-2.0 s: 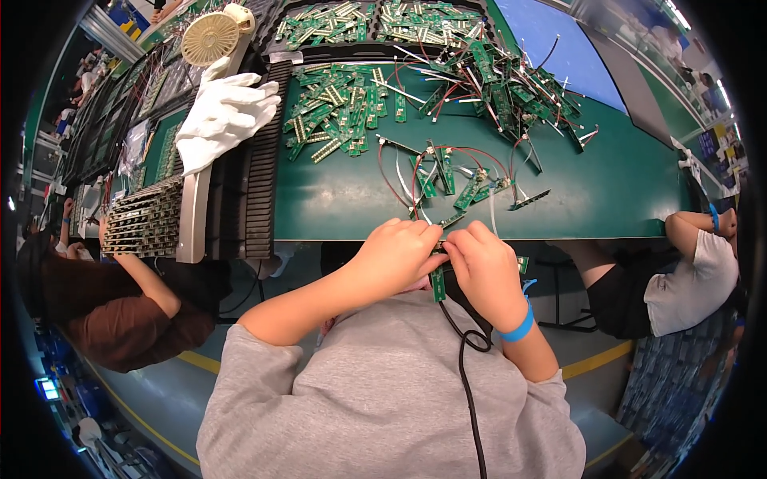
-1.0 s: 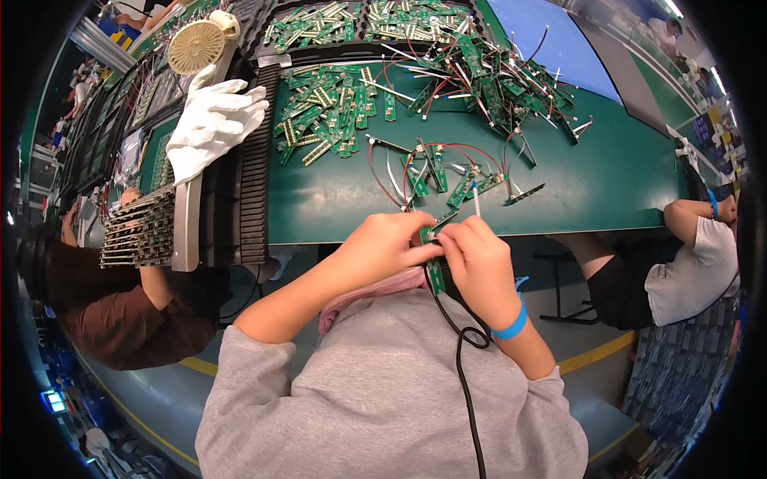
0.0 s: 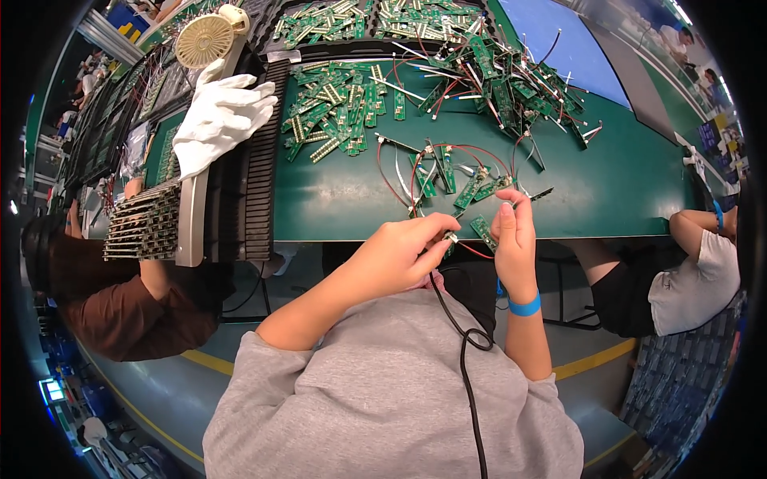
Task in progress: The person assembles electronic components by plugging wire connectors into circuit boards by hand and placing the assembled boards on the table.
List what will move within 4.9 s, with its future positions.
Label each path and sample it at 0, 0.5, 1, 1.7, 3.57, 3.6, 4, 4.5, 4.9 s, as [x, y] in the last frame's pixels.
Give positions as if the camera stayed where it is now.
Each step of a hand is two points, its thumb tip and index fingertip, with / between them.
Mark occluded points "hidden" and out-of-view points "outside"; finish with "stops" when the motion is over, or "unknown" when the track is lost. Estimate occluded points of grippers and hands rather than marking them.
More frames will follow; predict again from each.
narrow green circuit board: [448, 242] [450, 243] [446, 236] [446, 236] [458, 160] [456, 154] [436, 161] stops
green circuit board with wires and ribbon cable: [483, 232] [486, 230] [465, 284] [472, 278] [476, 232] [466, 219] [459, 208] stops
green circuit board with wires and ribbon cable: [576, 133] [576, 133] [576, 133] [576, 133] [576, 133] [576, 133] [576, 133] [572, 139] [590, 178]
left hand: [444, 245]/[450, 227] [450, 250]/[454, 231] [433, 224]/[439, 215] [429, 221]/[437, 213] [458, 164]/[456, 145] [456, 153]/[454, 131] [363, 138]/[361, 111] [353, 147]/[345, 134] [360, 110]/[348, 112]
right hand: [502, 204]/[496, 194] [502, 207]/[496, 218] [467, 245]/[465, 256] [469, 246]/[466, 257] [513, 188]/[513, 182] [527, 176]/[528, 168] [585, 143]/[593, 131] [583, 143]/[584, 145] [602, 172]/[612, 160]

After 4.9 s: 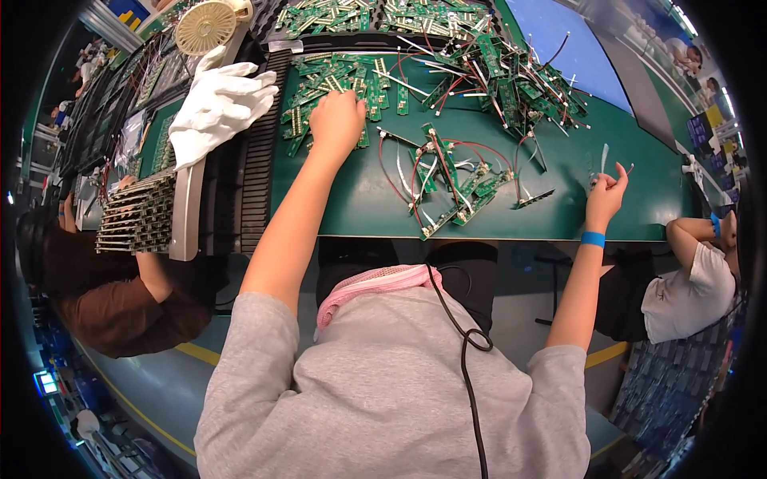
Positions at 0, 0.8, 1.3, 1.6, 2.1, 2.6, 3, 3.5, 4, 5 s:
narrow green circuit board: hidden hidden [358, 95] [393, 211] [436, 229] [441, 237] [445, 247] [451, 243] [458, 293] [436, 244]
green circuit board with wires and ribbon cable: [594, 182] [584, 198] [489, 282] [467, 291] [466, 275] [462, 270] [459, 265] [521, 252] [501, 245] [457, 230]
left hand: [362, 102]/[350, 104] [365, 108]/[349, 106] [361, 109]/[349, 110] [400, 190]/[392, 192] [440, 238]/[443, 213] [441, 246]/[455, 224] [443, 258]/[458, 237] [442, 256]/[449, 232] [442, 274]/[445, 253] [442, 241]/[439, 229]
right hand: [603, 176]/[614, 164] [623, 179]/[616, 172] [522, 226]/[510, 222] [480, 240]/[467, 227] [471, 241]/[463, 235] [464, 243]/[468, 250] [468, 248]/[474, 255] [458, 252]/[466, 254] [455, 258]/[464, 261] [470, 246]/[466, 243]

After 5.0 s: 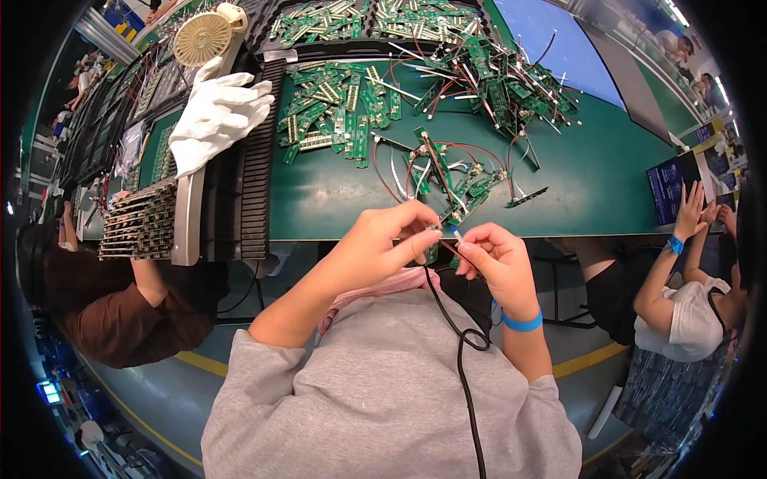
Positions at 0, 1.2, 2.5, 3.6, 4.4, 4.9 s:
narrow green circuit board: [431, 243] [438, 229] [433, 221] hidden hidden hidden
green circuit board with wires and ribbon cable: [449, 228] [459, 273] hidden hidden hidden hidden
narrow green circuit board: hidden hidden hidden [362, 94] [379, 124] [380, 149]
green circuit board with wires and ribbon cable: hidden hidden hidden [531, 83] [535, 43] [576, 31]
left hand: [437, 240]/[434, 229] [425, 204]/[420, 218] [438, 230]/[427, 218] [362, 105]/[350, 103] [372, 119]/[369, 115] [377, 118]/[381, 121]
right hand: [465, 245]/[462, 242] [456, 248]/[455, 252] [451, 242]/[454, 245] [552, 47]/[556, 43] [585, 6]/[579, 4] [587, 12]/[583, 7]

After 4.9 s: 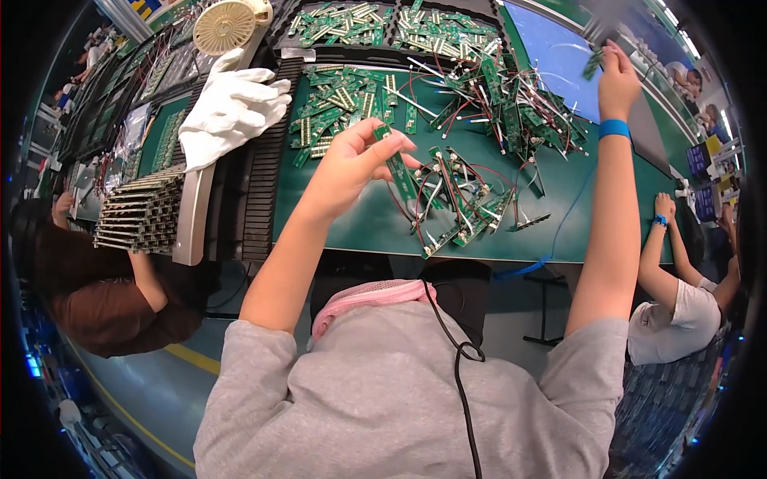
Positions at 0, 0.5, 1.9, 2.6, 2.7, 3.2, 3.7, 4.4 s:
narrow green circuit board: [397, 164] [416, 206] [451, 247] [460, 285] [451, 279] [458, 236] [441, 246] [464, 244]
green circuit board with wires and ribbon cable: [593, 63] [482, 298] hidden [523, 273] [517, 272] [487, 271] [489, 274] [471, 299]
left hand: [397, 133]/[400, 136] [434, 199]/[442, 174] [448, 264]/[460, 230] [452, 264]/[443, 258] [457, 259]/[457, 245] [464, 246]/[468, 222] [446, 253]/[452, 238] [459, 225]/[463, 216]
right hand: [607, 46]/[604, 40] [537, 176]/[529, 170] [458, 256]/[459, 253] [467, 258]/[475, 259] [470, 255]/[475, 254] [505, 228]/[506, 228] [485, 240]/[481, 246] [479, 260]/[472, 265]

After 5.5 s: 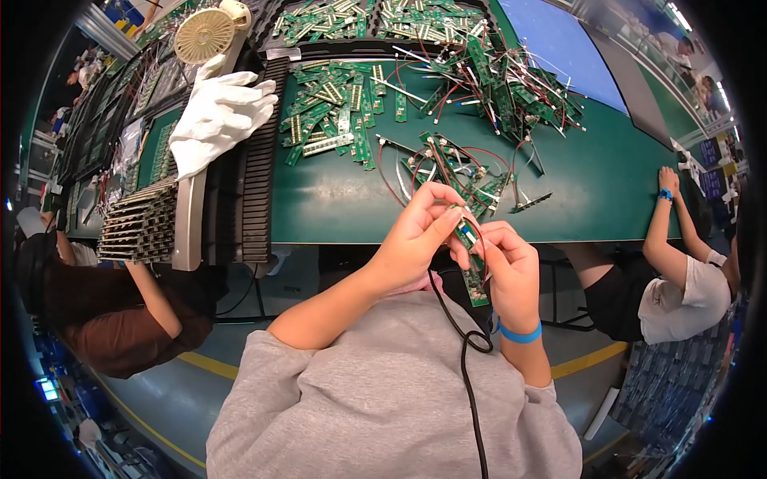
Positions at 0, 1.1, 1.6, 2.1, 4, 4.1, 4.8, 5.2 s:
narrow green circuit board: [466, 234] [464, 235] [464, 236] [465, 238] [446, 168] stops
green circuit board with wires and ribbon cable: [476, 283] [475, 285] [475, 285] [474, 285] [470, 212] stops

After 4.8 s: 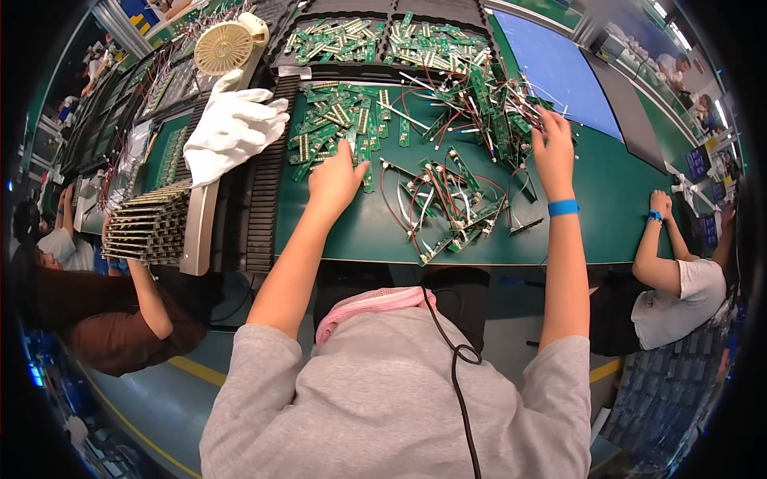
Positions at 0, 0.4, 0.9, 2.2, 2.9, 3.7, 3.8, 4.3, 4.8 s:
narrow green circuit board: [328, 163] [328, 163] [329, 162] [369, 180] [461, 239] [462, 251] [462, 251] [461, 251] [458, 256]
green circuit board with wires and ribbon cable: hidden [540, 119] [547, 121] [592, 93] [478, 229] stops
left hand: [365, 165]/[344, 157] [356, 165]/[345, 156] [358, 163]/[345, 156] [372, 153]/[379, 154] [446, 243]/[461, 222] [438, 257]/[466, 234] [438, 259]/[465, 234] [440, 266]/[460, 236] [446, 269]/[458, 241]
right hand: [537, 129]/[539, 111] [563, 95]/[559, 92] [565, 71]/[561, 71] [658, 83]/[648, 65] [469, 249]/[471, 249] [467, 259]/[469, 260] stops

